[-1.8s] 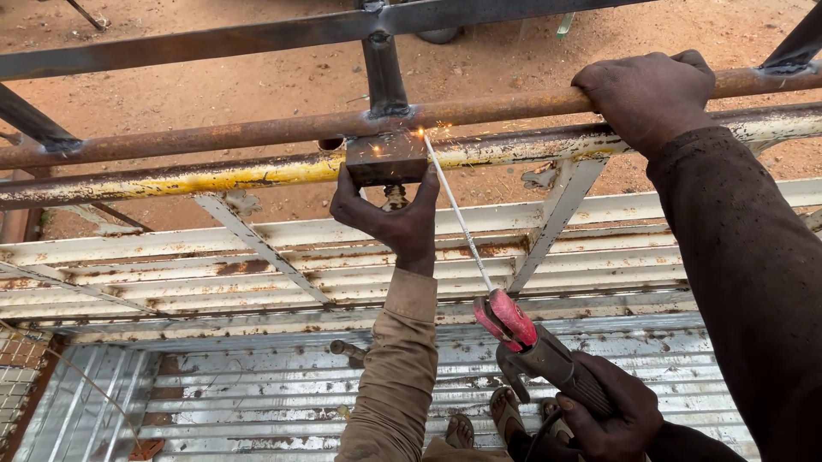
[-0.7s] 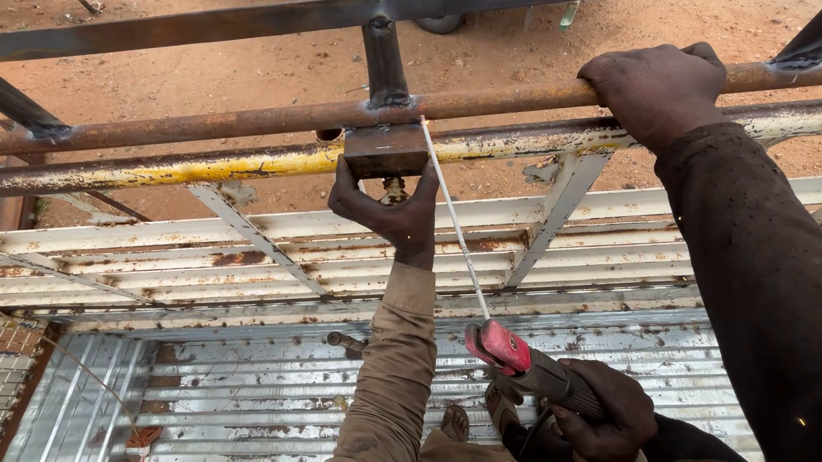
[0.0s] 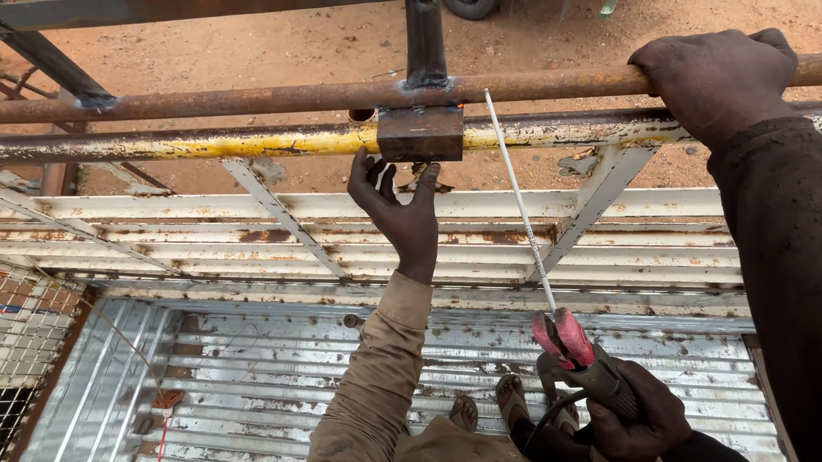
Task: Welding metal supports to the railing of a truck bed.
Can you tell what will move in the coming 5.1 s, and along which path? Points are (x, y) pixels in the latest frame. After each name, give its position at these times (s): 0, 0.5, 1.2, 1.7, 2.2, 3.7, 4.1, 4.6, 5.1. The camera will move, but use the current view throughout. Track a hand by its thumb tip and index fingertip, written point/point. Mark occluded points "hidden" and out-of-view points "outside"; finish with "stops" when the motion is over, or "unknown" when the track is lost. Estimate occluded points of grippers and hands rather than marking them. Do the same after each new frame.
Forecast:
red and black electrode holder with welding rod: (586, 367) (588, 380) (635, 363) (599, 338) (556, 309) (520, 313) (526, 308) (518, 311) (561, 341)
left hand: (442, 165)/(361, 147) (392, 166)/(389, 159) (390, 170)/(388, 161) (396, 170)/(392, 162) (396, 167)/(395, 155) (395, 167)/(399, 163) (395, 168)/(400, 165) (395, 168)/(402, 168) (393, 169)/(394, 169)
right hand: (606, 368)/(593, 349) (611, 399)/(609, 373) (590, 377)/(599, 336) (603, 380)/(605, 339) (575, 350)/(590, 310) (546, 338)/(562, 301) (548, 339)/(565, 302) (545, 338)/(561, 301) (575, 362)/(599, 320)

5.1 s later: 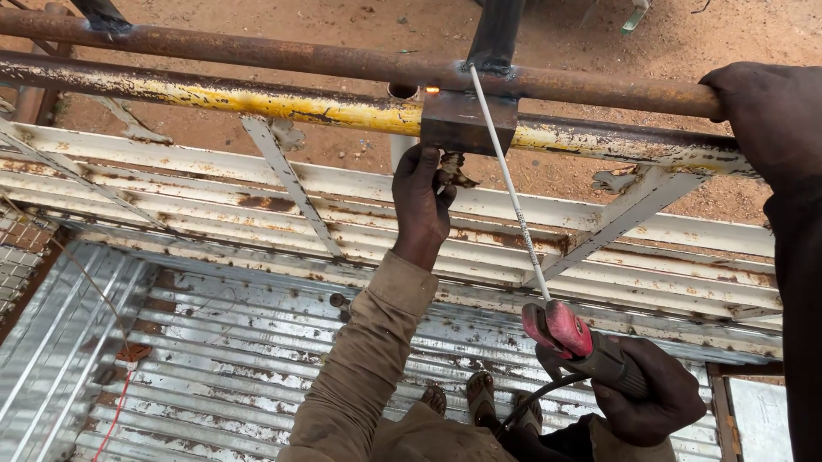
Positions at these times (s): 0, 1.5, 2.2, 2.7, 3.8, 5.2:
red and black electrode holder with welding rod: (582, 353) (503, 408) (337, 292) (322, 268) (321, 278) (330, 271)
left hand: (429, 150)/(428, 150) (317, 103)/(286, 45) (280, 121)/(259, 37) stops
right hand: (594, 376)/(624, 337) (443, 413)/(478, 377) (253, 269)/(355, 295) (242, 244)/(344, 266) (236, 243)/(341, 273) (251, 240)/(351, 267)

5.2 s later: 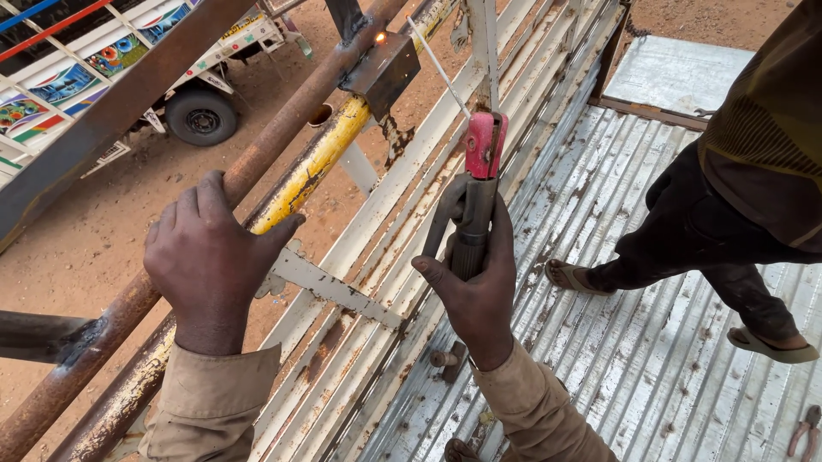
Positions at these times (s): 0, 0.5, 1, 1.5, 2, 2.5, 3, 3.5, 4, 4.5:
red and black electrode holder with welding rod: (477, 196) (461, 194) (455, 193) (472, 192) (459, 180) (485, 192) (473, 227) (457, 226) (449, 232) (449, 229)
right hand: (414, 261)/(476, 186) (406, 258)/(461, 185) (403, 263)/(458, 184) (410, 258)/(475, 181) (405, 249)/(459, 171) (430, 267)/(490, 181) (431, 310)/(473, 211) (419, 307)/(462, 211) stops

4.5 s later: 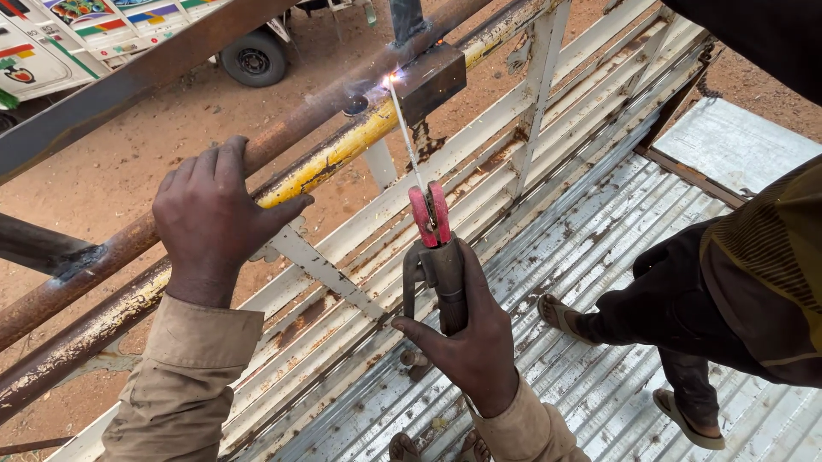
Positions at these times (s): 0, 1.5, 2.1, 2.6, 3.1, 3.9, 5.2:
red and black electrode holder with welding rod: (442, 257) (448, 254) (442, 256) (444, 252) (502, 216) (475, 219) (446, 224)
right hand: (396, 326)/(459, 240) (404, 321)/(465, 236) (394, 323)/(456, 238) (397, 321)/(457, 239) (443, 283)/(514, 210) (419, 286)/(490, 207) (412, 290)/(470, 206)

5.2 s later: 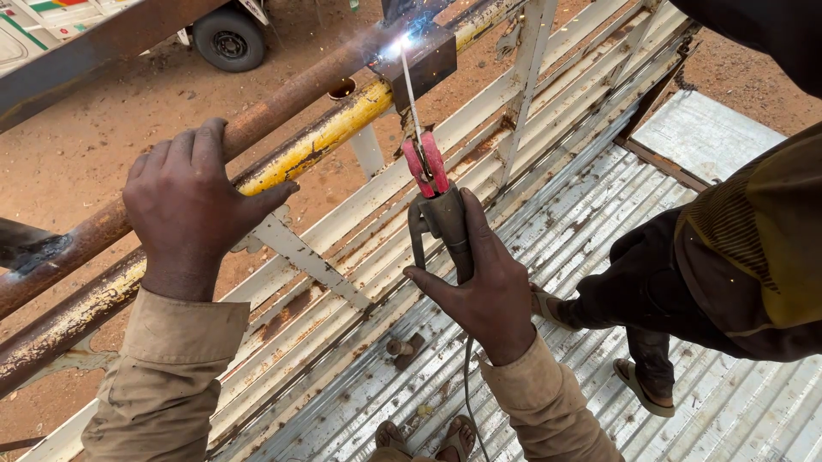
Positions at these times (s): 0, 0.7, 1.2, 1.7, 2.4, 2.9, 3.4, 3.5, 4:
red and black electrode holder with welding rod: (442, 208) (438, 205) (433, 206) (470, 205) (440, 203) (437, 199) (466, 206) (459, 206) (434, 205)
right hand: (406, 275)/(467, 189) (407, 274)/(463, 185) (406, 272)/(458, 184) (416, 272)/(486, 188) (401, 269)/(465, 185) (401, 271)/(461, 177) (417, 272)/(490, 188) (416, 271)/(487, 187) (396, 271)/(458, 185)

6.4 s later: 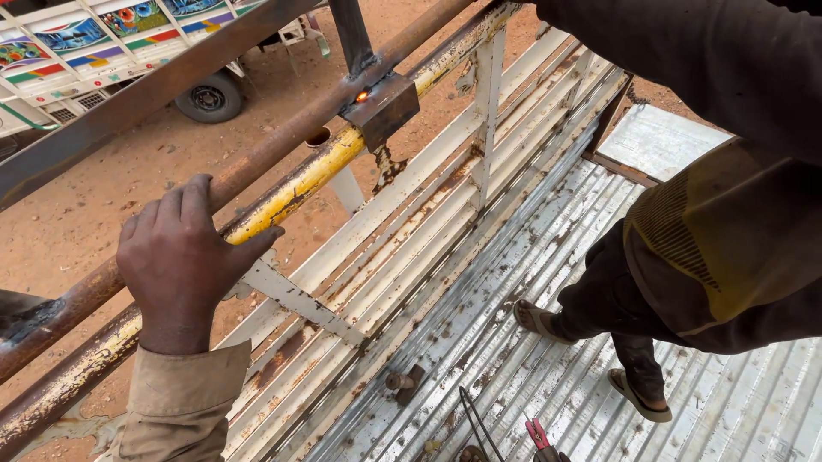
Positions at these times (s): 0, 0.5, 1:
red and black electrode holder with welding rod: (542, 444) outside outside
left hand: (275, 231)/(207, 185) (271, 232)/(196, 171) (226, 193)/(198, 182)

